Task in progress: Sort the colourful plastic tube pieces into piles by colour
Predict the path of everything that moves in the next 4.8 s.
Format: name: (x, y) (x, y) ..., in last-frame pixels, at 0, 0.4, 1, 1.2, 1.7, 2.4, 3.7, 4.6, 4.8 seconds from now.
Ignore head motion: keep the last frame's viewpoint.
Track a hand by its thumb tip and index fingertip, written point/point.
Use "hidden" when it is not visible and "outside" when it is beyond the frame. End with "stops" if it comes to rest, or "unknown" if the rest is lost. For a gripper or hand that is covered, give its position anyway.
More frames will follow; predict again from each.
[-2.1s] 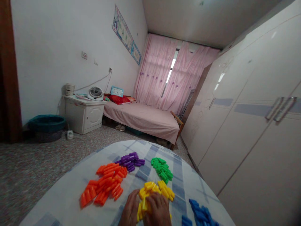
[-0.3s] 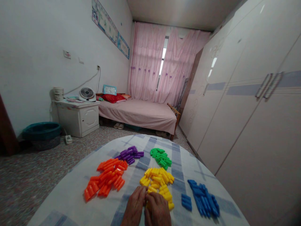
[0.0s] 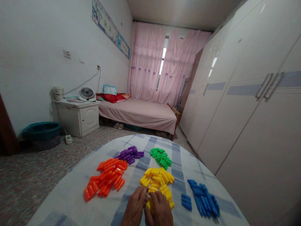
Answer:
yellow plastic tube pieces: (158, 185) (158, 184) (157, 182) (157, 182) (157, 179) (157, 179) (161, 178) stops
orange plastic tube pieces: (107, 178) (107, 178) (107, 178) (107, 178) (107, 178) (107, 178) hidden (127, 177) (126, 178)
left hand: (147, 193)/(148, 191) (146, 193)/(147, 191) (147, 189)/(149, 194) (147, 190)/(149, 193) (148, 189)/(150, 196) (145, 187)/(148, 191) unknown
right hand: (149, 205)/(149, 195) (151, 202)/(152, 191) (158, 197)/(164, 185) (161, 199)/(162, 190) (165, 198)/(164, 184) (157, 201)/(154, 190) (157, 201)/(154, 193) stops

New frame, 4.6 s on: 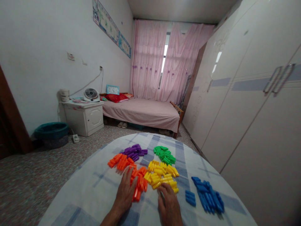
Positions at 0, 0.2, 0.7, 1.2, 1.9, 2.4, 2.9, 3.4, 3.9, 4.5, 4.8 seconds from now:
orange plastic tube pieces: (132, 174) (131, 175) (131, 173) (137, 176) (142, 179) (147, 185) (150, 189) (147, 190) stops
purple plastic tube pieces: (135, 152) (135, 152) (135, 152) (135, 152) (135, 152) (135, 152) (135, 152) (134, 152) (144, 156) (158, 166) (156, 166)
left hand: (132, 185)/(137, 178) (132, 183)/(135, 175) (142, 179)/(139, 171) (149, 173)/(149, 165) (123, 159)/(124, 157) (139, 162)/(139, 159) (161, 167)/(163, 163) (127, 143)/(128, 143) (143, 147)/(145, 148) (164, 161)/(165, 162) (156, 158)/(157, 158)

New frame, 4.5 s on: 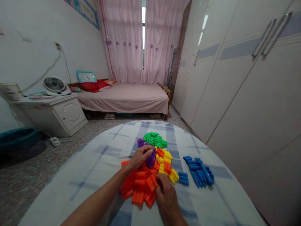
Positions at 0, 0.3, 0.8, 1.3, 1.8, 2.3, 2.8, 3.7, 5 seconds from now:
yellow plastic tube pieces: (166, 164) (166, 164) (166, 164) (166, 164) (166, 164) (160, 169) (159, 163) stops
blue plastic tube pieces: (198, 172) (198, 172) (198, 172) (192, 168) (190, 171) (169, 185) (165, 190) (162, 180) (162, 180)
green plastic tube pieces: (155, 140) (155, 140) (155, 140) (155, 140) (155, 140) (155, 140) (155, 140) (151, 139) (150, 159)
left hand: (153, 151)/(155, 150) (143, 151)/(145, 149) (119, 165)/(121, 161) (119, 163)/(122, 160) (121, 162)/(123, 161) (125, 162)/(127, 160) stops
right hand: (158, 185)/(153, 181) (159, 185)/(153, 182) (159, 185)/(154, 182) (197, 164)/(196, 158) (200, 163)/(197, 159) (173, 160)/(170, 157) (182, 151)/(181, 147) (149, 132)/(150, 130) (155, 141)/(157, 140)

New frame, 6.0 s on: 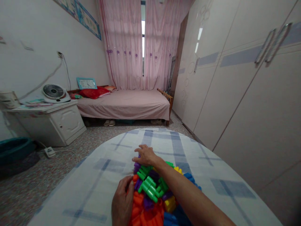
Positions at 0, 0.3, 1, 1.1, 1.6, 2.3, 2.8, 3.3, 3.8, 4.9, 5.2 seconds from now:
yellow plastic tube pieces: (173, 188) (173, 188) (173, 188) (173, 188) (175, 177) (176, 172) (173, 169) stops
orange plastic tube pieces: (146, 213) (146, 213) (146, 213) (146, 213) outside outside outside (141, 202) (146, 200) (152, 214) (152, 214)
purple plastic tube pieces: (141, 181) (140, 180) (149, 183) (149, 183) (149, 179) (153, 178) (151, 180) stops
blue plastic tube pieces: (180, 209) (180, 209) (180, 209) outside outside outside outside stops
green plastic tube pieces: (152, 182) (152, 182) (156, 194) (160, 197) (162, 194) (173, 198) (171, 197) stops
left hand: (133, 182)/(134, 178) (132, 181)/(134, 176) (138, 181)/(140, 174) (135, 180)/(136, 173) (140, 182)/(142, 175) (170, 201)/(168, 185) (156, 195)/(151, 176) (144, 206)/(142, 190) (143, 198)/(144, 190) (145, 196)/(146, 190) (145, 196)/(146, 189)
right hand: (133, 160)/(134, 151) (134, 167)/(136, 166) (166, 213)/(159, 204) (184, 197)/(180, 186) (181, 185)/(179, 174) stops

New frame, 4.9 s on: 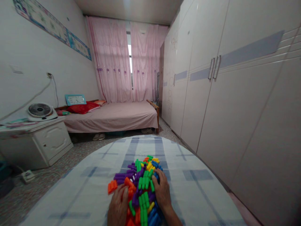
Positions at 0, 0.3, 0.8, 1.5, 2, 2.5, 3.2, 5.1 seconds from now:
orange plastic tube pieces: (131, 202) (131, 202) (131, 202) (131, 202) (131, 202) (131, 202) (129, 193) (125, 211)
blue plastic tube pieces: (155, 214) (155, 214) (155, 214) (155, 214) (155, 214) (155, 214) (155, 185) (154, 186)
left hand: (126, 191)/(128, 188) (126, 191)/(128, 187) (126, 190)/(128, 187) (126, 189)/(128, 187) (126, 190)/(128, 187) (126, 190)/(129, 187) (133, 194)/(135, 193) (122, 195)/(123, 189)
right hand: (154, 176)/(154, 171) (154, 176)/(154, 171) (154, 176)/(154, 171) (154, 176)/(154, 171) (154, 176)/(154, 171) (154, 176)/(154, 170) (157, 176)/(156, 170) (117, 215)/(118, 192)

